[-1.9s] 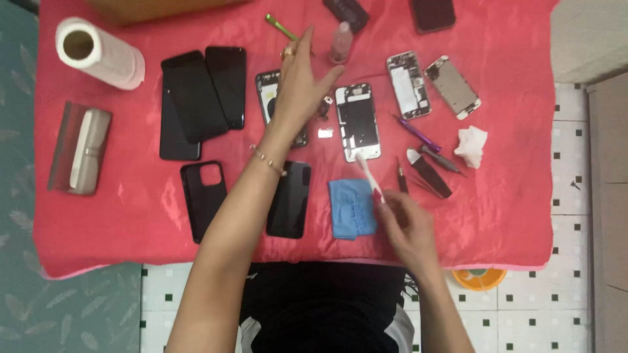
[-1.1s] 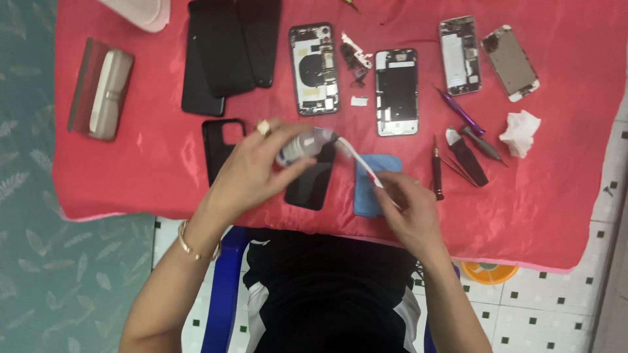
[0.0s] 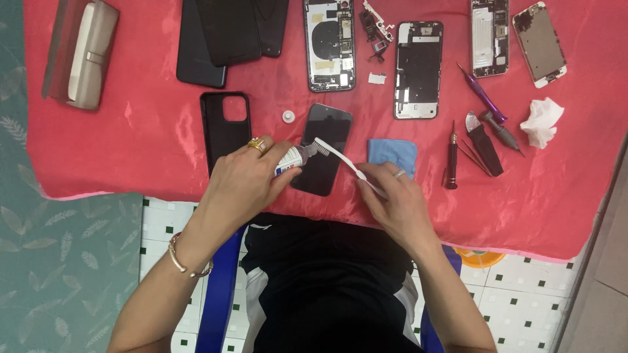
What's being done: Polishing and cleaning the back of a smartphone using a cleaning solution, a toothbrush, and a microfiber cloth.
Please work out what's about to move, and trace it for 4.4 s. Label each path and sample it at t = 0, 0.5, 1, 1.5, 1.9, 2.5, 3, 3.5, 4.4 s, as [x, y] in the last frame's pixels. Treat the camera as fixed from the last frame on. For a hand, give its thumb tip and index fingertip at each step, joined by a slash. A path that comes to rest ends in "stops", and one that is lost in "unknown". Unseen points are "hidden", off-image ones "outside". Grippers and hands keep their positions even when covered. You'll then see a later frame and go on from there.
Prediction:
white and pink toothbrush: [356, 171] [357, 171] [366, 171] [362, 173] [359, 165] [352, 152] [361, 170] [357, 176] [367, 155]
small clear bottle of cleaning solution: [291, 160] [289, 157] [287, 157] [291, 158] [286, 134] [357, 58] outside outside outside
left hand: [296, 172]/[291, 147] [292, 169]/[284, 148] [296, 171]/[292, 142] [299, 171]/[297, 143] [294, 156]/[282, 123] [365, 81]/[368, 41] outside outside [324, 183]/[292, 142]
right hand: [361, 181]/[357, 169] [360, 181]/[357, 169] [371, 182]/[366, 170] [364, 181]/[360, 169] [367, 180]/[365, 167] [375, 168]/[364, 151] [385, 181]/[372, 173] [380, 187]/[369, 178] [375, 171]/[370, 155]

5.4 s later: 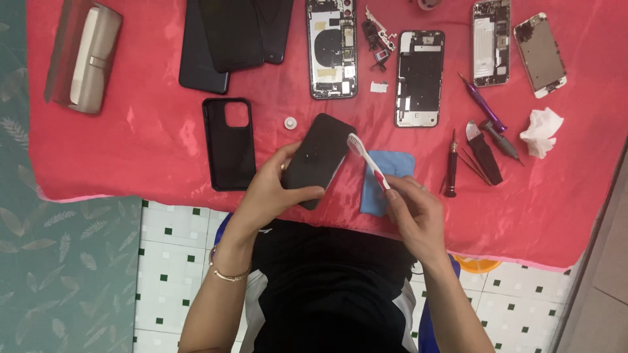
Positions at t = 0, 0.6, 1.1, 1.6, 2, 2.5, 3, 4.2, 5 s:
white and pink toothbrush: [378, 175] [364, 188] [374, 179] [368, 194] [388, 208] [378, 220] [390, 216] [379, 224] [410, 207]
dark smartphone with blue frame: [318, 161] [335, 161] [339, 159] [339, 159] [333, 150] [336, 157] [335, 163] [325, 179] [327, 182]
left hand: [323, 197]/[308, 142] [331, 192]/[324, 144] [310, 173]/[325, 144] [302, 164]/[328, 136] [297, 152]/[311, 125] [304, 159]/[319, 129] [304, 163]/[320, 133] [305, 177]/[327, 153] [309, 176]/[330, 148]
right hand: [391, 190]/[379, 178] [377, 201]/[371, 187] [387, 194]/[382, 179] [378, 206]/[374, 189] [403, 212]/[397, 200] [402, 224]/[389, 213] [414, 225]/[404, 215] [408, 230]/[389, 218] [386, 241]/[378, 227]

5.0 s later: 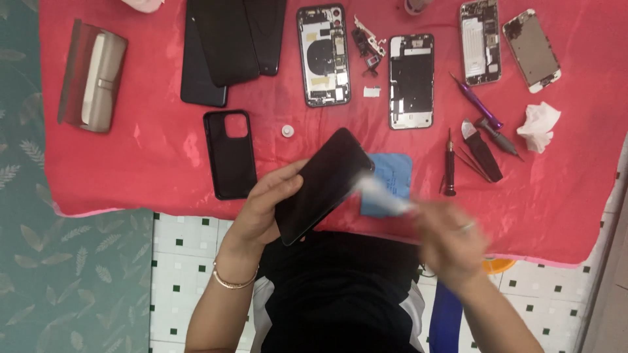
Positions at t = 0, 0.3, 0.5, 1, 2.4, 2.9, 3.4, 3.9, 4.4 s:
white and pink toothbrush: [402, 206] [386, 221] [407, 209] [374, 231] [369, 240] [387, 229] [399, 235] [397, 235] [393, 240]
dark smartphone with blue frame: [323, 185] [324, 187] [327, 184] [334, 173] [340, 192] stops
left hand: [302, 180]/[323, 153] [305, 180]/[330, 164] [305, 179]/[328, 159] [308, 172]/[331, 153] [322, 187]/[337, 174] [324, 185]/[348, 179] [325, 186]/[350, 176] stops
right hand: [380, 240]/[372, 227] [407, 227]/[403, 223] [425, 212]/[419, 200] [392, 237]/[388, 227] [389, 234]/[379, 229] [409, 233]/[397, 220] [416, 246]/[410, 225] [431, 244]/[410, 230] [418, 240]/[405, 237]

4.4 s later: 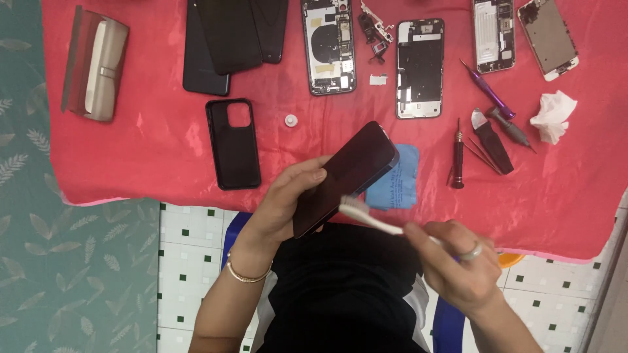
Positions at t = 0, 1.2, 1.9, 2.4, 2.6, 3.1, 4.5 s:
white and pink toothbrush: [396, 230] [421, 212] [404, 221] [406, 217] [412, 213] [382, 214] [461, 214]
dark smartphone with blue frame: [345, 179] [346, 182] [348, 186] [349, 179] [344, 173] [349, 173] [350, 198]
left hand: [326, 173]/[352, 162] [330, 178]/[346, 166] [340, 178]/[364, 176] [334, 172]/[361, 159] [327, 182]/[345, 141] [302, 161]/[359, 153] [308, 208]/[349, 216]
right hand: [422, 231]/[409, 228] [443, 218]/[436, 211] [431, 239]/[419, 224] [430, 237]/[419, 219] [443, 220]/[425, 210] [419, 225]/[393, 211] [477, 218]/[481, 202]

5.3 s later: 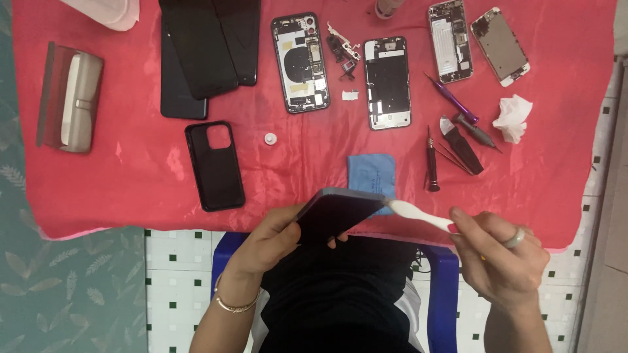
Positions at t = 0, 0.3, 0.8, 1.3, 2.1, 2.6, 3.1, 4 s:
white and pink toothbrush: [446, 225] [442, 234] [446, 229] [435, 209] [427, 204] [424, 200] [429, 202] [424, 203]
left hand: [298, 228]/[335, 233] [303, 239]/[337, 239] [312, 242]/[345, 222] [304, 252]/[343, 208] [311, 246]/[349, 213] [311, 240]/[346, 203] [314, 238]/[349, 205] [315, 237]/[344, 201]
right hand: [456, 222]/[458, 212] [455, 237]/[458, 221] [454, 229]/[461, 217] [449, 215]/[448, 199] [441, 204]/[443, 194] [439, 200]/[438, 191] [440, 202]/[441, 191] [435, 206]/[436, 193]

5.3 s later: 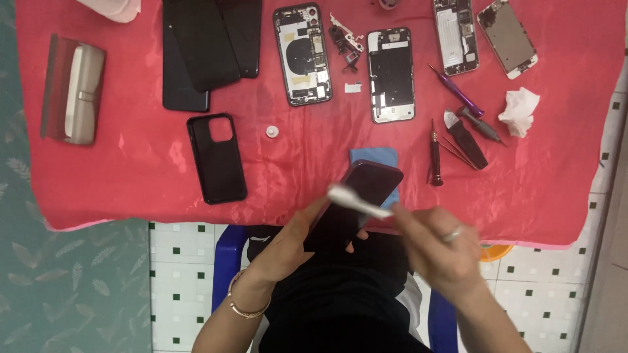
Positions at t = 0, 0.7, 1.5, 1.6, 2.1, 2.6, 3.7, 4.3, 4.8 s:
white and pink toothbrush: [383, 213] [383, 217] [450, 216] [426, 222] [417, 211] [434, 212] [406, 205] [415, 204] [413, 204]
dark smartphone with blue frame: [353, 205] [350, 190] [348, 210] [352, 210] [354, 216] [341, 189] [334, 194] stops
left hand: [302, 216]/[356, 202] [301, 218]/[346, 185] [302, 211]/[360, 219] [307, 213]/[358, 209] [311, 217]/[359, 207] [309, 195]/[352, 177] [275, 202]/[353, 161] [266, 201]/[358, 157] [269, 199]/[356, 157]
right hand: [409, 219]/[398, 207] [416, 217]/[397, 215] [460, 218]/[463, 208] [439, 228]/[444, 214] [430, 215]/[433, 203] [443, 219]/[447, 203] [423, 207]/[416, 194] [440, 193]/[427, 196] [428, 207]/[424, 196]

